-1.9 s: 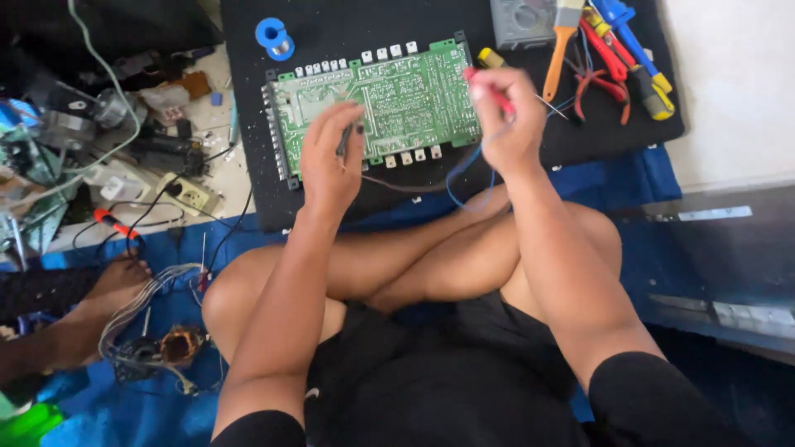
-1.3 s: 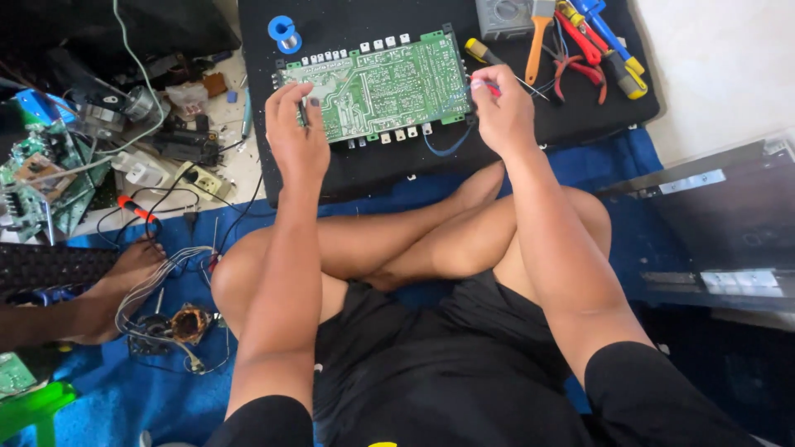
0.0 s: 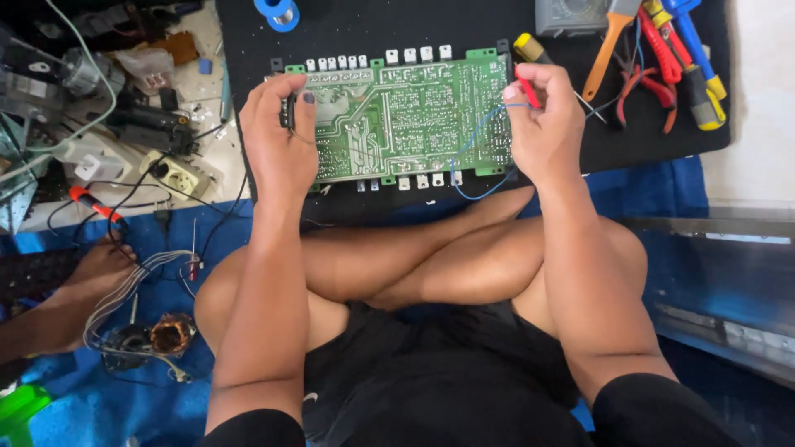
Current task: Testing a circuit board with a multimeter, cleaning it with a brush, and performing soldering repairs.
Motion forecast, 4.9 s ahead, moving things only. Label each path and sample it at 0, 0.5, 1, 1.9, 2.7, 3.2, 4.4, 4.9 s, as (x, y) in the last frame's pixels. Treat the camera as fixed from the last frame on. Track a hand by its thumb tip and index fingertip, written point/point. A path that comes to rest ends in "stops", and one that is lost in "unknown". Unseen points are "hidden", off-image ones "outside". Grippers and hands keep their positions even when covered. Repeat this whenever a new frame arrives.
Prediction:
red multimeter probe: (527, 89) (533, 82) (511, 73) (489, 83) (493, 86) stops
black multimeter probe: (287, 112) (288, 113) (391, 103) stops
left hand: (307, 102)/(303, 84) (307, 102)/(303, 84) (408, 97)/(404, 74) (406, 100)/(402, 79) (406, 101)/(403, 78) stops
right hand: (513, 90)/(522, 72) (520, 78)/(524, 65) (496, 76)/(497, 61) (478, 86)/(473, 73) (482, 87)/(477, 76) stops

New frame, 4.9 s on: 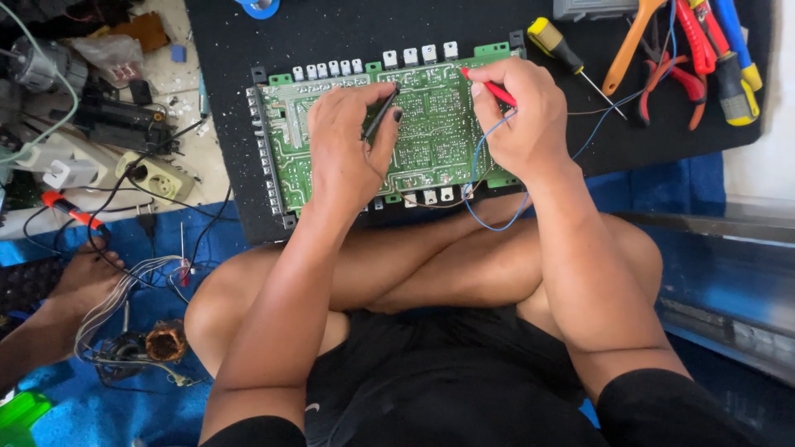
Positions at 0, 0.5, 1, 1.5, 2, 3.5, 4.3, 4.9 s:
red multimeter probe: (493, 89) (493, 90) (491, 89) (492, 90) (492, 86) (498, 84) (778, 32) hidden
left hand: (395, 116)/(389, 88) (394, 115)/(389, 88) (393, 116)/(389, 89) (392, 115)/(387, 88) (391, 115)/(386, 88) (386, 110)/(383, 86) (359, 156)/(369, 151) (85, 155)/(39, 147)
right hand: (479, 90)/(477, 79) (479, 90)/(476, 81) (475, 90)/(472, 79) (476, 91)/(473, 80) (478, 89)/(474, 78) (482, 83)/(478, 74) (787, 41)/(779, 38) (709, 44)/(704, 31)

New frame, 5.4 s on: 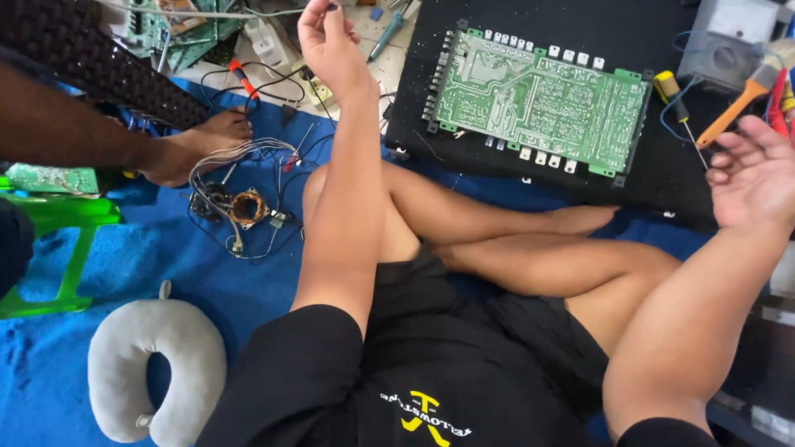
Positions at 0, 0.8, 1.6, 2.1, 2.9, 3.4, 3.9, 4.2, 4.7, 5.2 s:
light blue soldering iron: (394, 22) outside outside outside outside (701, 87) (598, 89) (567, 88) (553, 96) (534, 108)
left hand: (334, 13)/outside (377, 20)/(369, 10) outside (506, 72)/(508, 47) (480, 168)/(489, 161) (489, 112)/(502, 79) (461, 43)/outside (439, 55)/outside (447, 54)/(479, 14) (431, 51)/(461, 12)
right hand: (766, 143)/(745, 124) outside (752, 70)/(722, 54) (568, 91)/(597, 63) outside (777, 105)/(740, 67) (623, 96)/(625, 81) (591, 90)/(591, 78) (560, 118)/(575, 90) (535, 130)/(547, 109)

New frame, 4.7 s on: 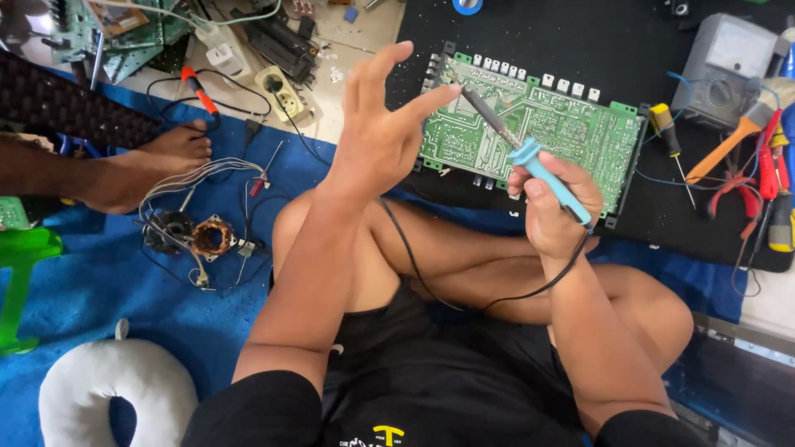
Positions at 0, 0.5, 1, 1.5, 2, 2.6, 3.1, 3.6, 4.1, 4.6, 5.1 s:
light blue soldering iron: (527, 154) (507, 166) (499, 175) (545, 161) (550, 156) (546, 162) (618, 155) (697, 154) (687, 157) (677, 165) (667, 173)
blue solder wire spool: (467, 5) (467, 5) (467, 5) (467, 5) (467, 5) (467, 5) hidden hidden hidden (419, 138) (393, 38)
left hand: (410, 117)/(444, 84) (394, 109)/(425, 73) (399, 106)/(432, 83) (416, 96)/(394, 80) (442, 116)/(425, 114) (426, 94)/(407, 103) (419, 105)/(407, 83) (426, 59)/(421, 28) (452, 13)/outside (396, 121)/(399, 99) (365, 18)/outside
right hand: (532, 188)/(547, 163) (505, 197)/(517, 181) (496, 199)/(497, 197) (559, 189)/(562, 171) (587, 169)/(563, 159) (573, 179)/(568, 169) (644, 179)/(649, 170) (727, 171)/(710, 150) (711, 166)/(707, 153) (634, 163)/(621, 158) (671, 168)/(655, 161)

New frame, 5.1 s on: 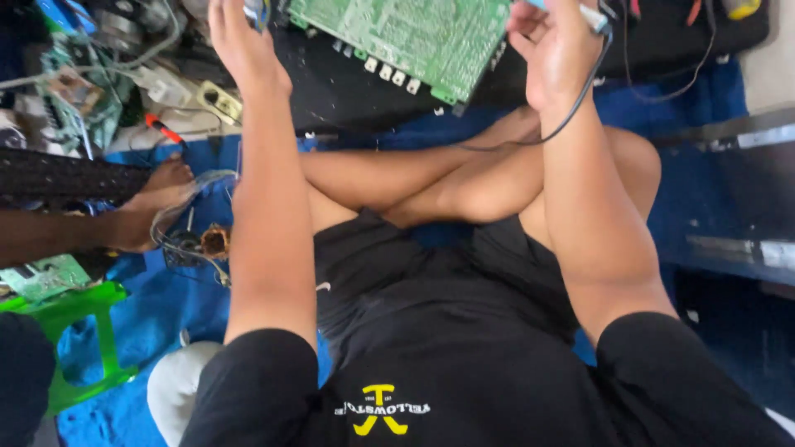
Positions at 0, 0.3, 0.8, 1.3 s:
green circuit board: (404, 31) (396, 44) (409, 35) (356, 30)
light blue soldering iron: (553, 4) outside outside (463, 48)
blue solder wire spool: (256, 11) (294, 72) (282, 28) outside
left hand: (228, 6)/outside (268, 60)/(274, 42) (263, 21)/(271, 4) outside
right hand: outside outside outside (503, 36)/(488, 34)

